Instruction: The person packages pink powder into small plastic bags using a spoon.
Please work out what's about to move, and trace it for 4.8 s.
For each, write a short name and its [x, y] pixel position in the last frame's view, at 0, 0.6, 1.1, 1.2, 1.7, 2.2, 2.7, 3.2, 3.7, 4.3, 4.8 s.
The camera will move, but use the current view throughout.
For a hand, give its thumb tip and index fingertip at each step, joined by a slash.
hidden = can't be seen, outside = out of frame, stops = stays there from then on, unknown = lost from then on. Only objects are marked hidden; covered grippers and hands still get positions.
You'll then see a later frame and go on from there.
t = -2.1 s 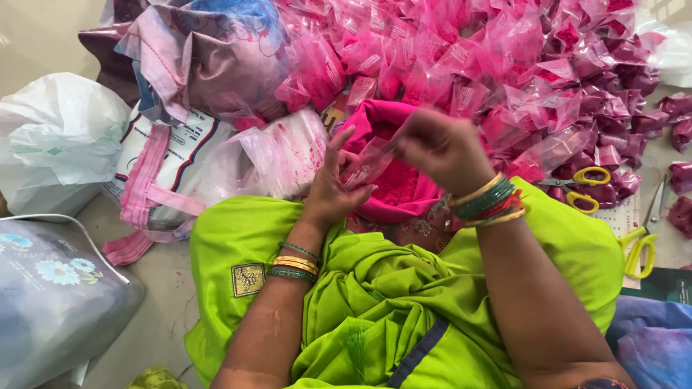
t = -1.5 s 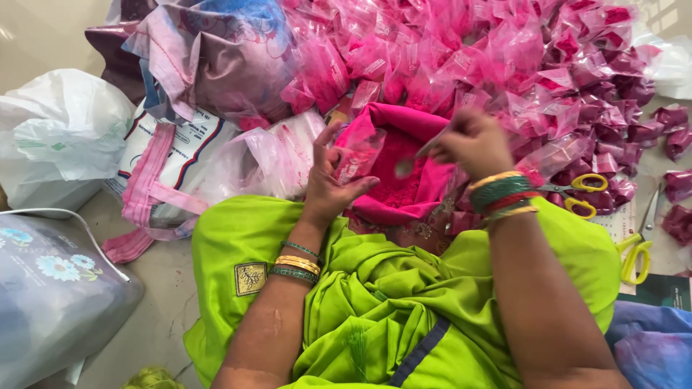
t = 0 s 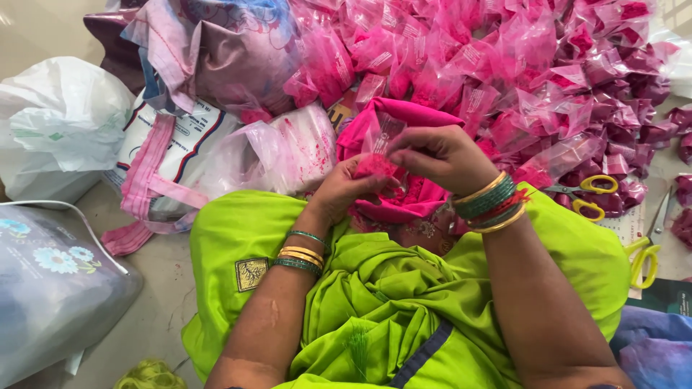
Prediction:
small metal spoon: hidden hidden hidden hidden hidden hidden [413, 170] [409, 164] [407, 159] [417, 157] [459, 126]
small clear plastic bag: [378, 151] [386, 167] [394, 175] [389, 173] [382, 162] [377, 151] [330, 138] [327, 142] [319, 131] [328, 136] [369, 151]
left hand: [381, 177]/[389, 166] [386, 209]/[397, 178] [388, 218]/[403, 192] [387, 212]/[399, 189] [393, 202]/[393, 166] [391, 189]/[391, 168] [291, 139]/[353, 128] [278, 142]/[350, 124] [351, 147]/[337, 124] [336, 136]/[339, 124] [380, 181]/[379, 153]
right hand: [395, 162]/[394, 157] [397, 177]/[384, 157] [412, 146]/[386, 126] [409, 144]/[386, 145] [401, 178]/[401, 169] [402, 159]/[395, 149] [429, 146]/[419, 136] [431, 147]/[429, 140] [413, 147]/[421, 145] [429, 145]/[432, 140] [507, 102]/[513, 102]

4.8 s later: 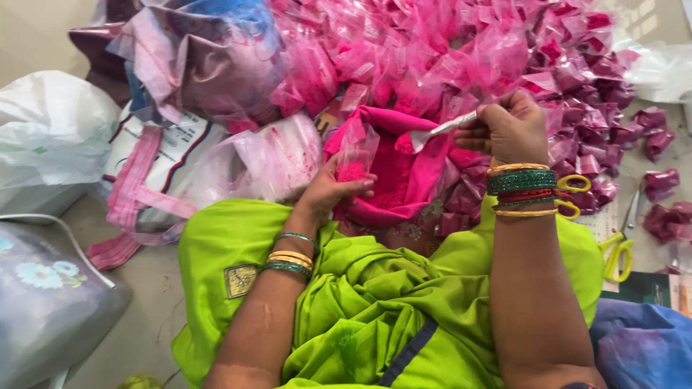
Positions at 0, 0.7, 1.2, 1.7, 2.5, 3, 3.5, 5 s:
small metal spoon: [441, 129] [385, 151] [406, 161] [401, 163] [393, 167] stops
small clear plastic bag: [355, 155] [358, 157] [328, 149] [361, 172] [551, 110] hidden hidden hidden
left hand: [367, 184]/[365, 157] [368, 190]/[373, 156] [275, 148]/[351, 131] [364, 181]/[374, 176] [357, 163]/[375, 160] [357, 162]/[373, 156] [338, 158]/[338, 138] [309, 161]/[313, 164]
right hand: [485, 105]/[491, 106] [411, 151]/[414, 147] [427, 142]/[431, 139] [370, 201]/[362, 158] [586, 86]/[580, 93] unknown

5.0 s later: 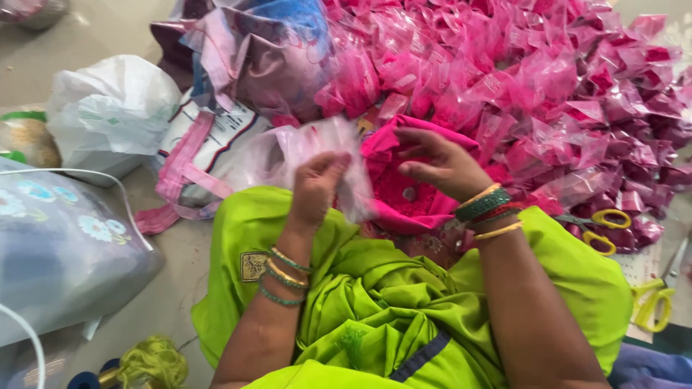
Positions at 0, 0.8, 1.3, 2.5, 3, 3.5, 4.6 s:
small clear plastic bag: [353, 178] [382, 156] [375, 152] [374, 188] [382, 188] [382, 179] [375, 169]
left hand: [340, 158]/[343, 161] [357, 158]/[361, 161] [346, 150]/[349, 160] [373, 171]/[366, 182] [389, 207]/[394, 152] [389, 197]/[388, 162] [380, 190]/[377, 153]
right hand: [407, 161]/[403, 138] [410, 151]/[410, 150] [404, 154]/[405, 160] [382, 212]/[379, 199] [394, 216]/[381, 209] [421, 166]/[413, 157] [428, 157]/[438, 151]

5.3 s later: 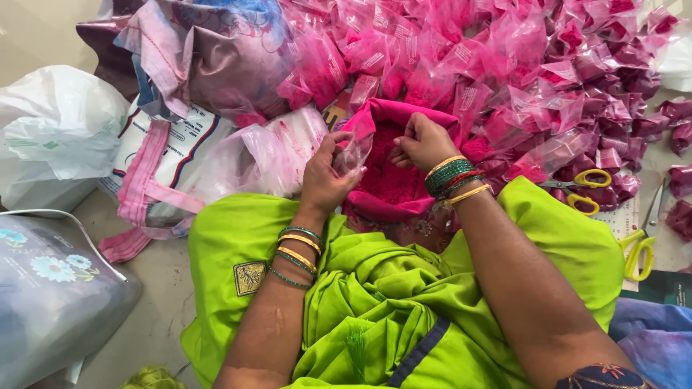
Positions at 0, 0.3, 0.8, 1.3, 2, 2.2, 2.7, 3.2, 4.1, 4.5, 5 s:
small metal spoon: [398, 155] [408, 149] [436, 127] [393, 132] [409, 146] [397, 152] [397, 154] [426, 134] [378, 148] [415, 147] [396, 154]
small clear plastic bag: [353, 155] [348, 147] [357, 156] [356, 153] [347, 144] [347, 145] [344, 143] [351, 148] [355, 151] [351, 144] [349, 146]
left hand: [364, 170]/[350, 135] [358, 165]/[344, 132] [349, 166]/[344, 135] [352, 166]/[345, 133] [362, 155]/[337, 134] [362, 156]/[336, 135] [360, 155]/[334, 134] [360, 160]/[339, 134] [365, 164]/[346, 137] [368, 160]/[341, 135] [365, 159]/[338, 135]
right hand: [397, 138]/[407, 136] [417, 130]/[428, 126] [471, 100]/[481, 100] [417, 112]/[429, 113] [423, 123]/[434, 121] [402, 135]/[411, 132] [405, 138]/[415, 134] [459, 111]/[471, 107] [389, 147]/[390, 142] [431, 125]/[442, 121] [401, 142]/[409, 137]

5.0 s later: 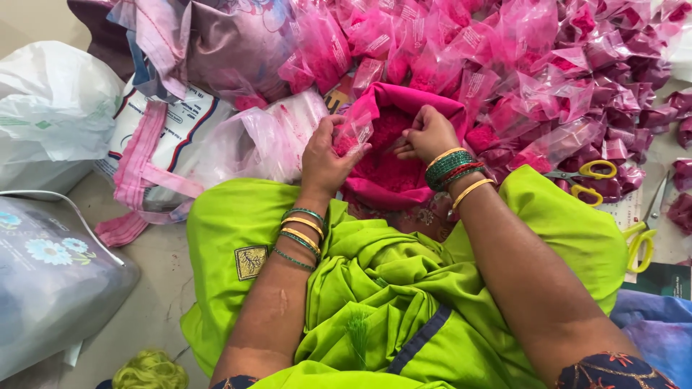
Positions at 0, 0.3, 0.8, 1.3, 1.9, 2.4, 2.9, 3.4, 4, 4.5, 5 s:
small metal spoon: [399, 143] [396, 146] [429, 123] [399, 117] [426, 130] [407, 141] [397, 148] [434, 116] [422, 128] [413, 138] [397, 152]
small clear plastic bag: [353, 132] [350, 133] [355, 133] [363, 142] [355, 134] [354, 135] [348, 132] [358, 140] stops
right hand: [405, 130]/[413, 125] [406, 132]/[414, 126] [457, 103]/[469, 97] [421, 101]/[430, 98] [449, 103]/[457, 100] [413, 127]/[420, 121] [405, 132]/[413, 127] [463, 93]/[472, 85] [374, 139]/[376, 130] [429, 109]/[438, 104] [403, 135]/[410, 130]

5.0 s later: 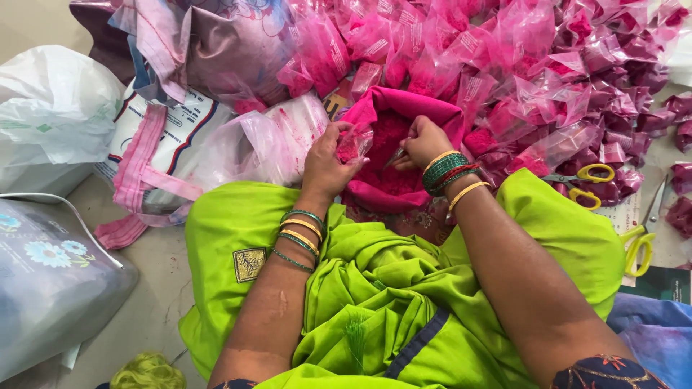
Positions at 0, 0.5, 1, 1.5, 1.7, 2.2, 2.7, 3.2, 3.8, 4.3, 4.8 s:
small metal spoon: [397, 155] [418, 137] [417, 114] [425, 114] [428, 113] [407, 166] [407, 166] [407, 166] hidden hidden hidden
small clear plastic bag: [354, 145] [353, 145] [358, 145] [354, 144] [351, 145] [361, 144] [364, 169] [390, 132] [381, 157] [395, 137] [388, 144]
left hand: [367, 161]/[348, 127] [366, 161]/[347, 127] [367, 165]/[352, 128] [367, 161]/[349, 127] [367, 160]/[347, 125] [367, 154]/[363, 133] [366, 162]/[376, 132] [375, 168]/[379, 155] [388, 187]/[376, 126] [384, 180]/[394, 156] [380, 176]/[388, 150]
right hand: [402, 139]/[410, 134] [439, 120]/[446, 114] [450, 94]/[459, 89] [403, 126]/[401, 122] [449, 100]/[457, 98] [409, 139]/[411, 108] [387, 166]/[374, 152] [413, 128]/[413, 126] [387, 134]/[391, 136] [422, 148]/[413, 128] [403, 155]/[399, 144]

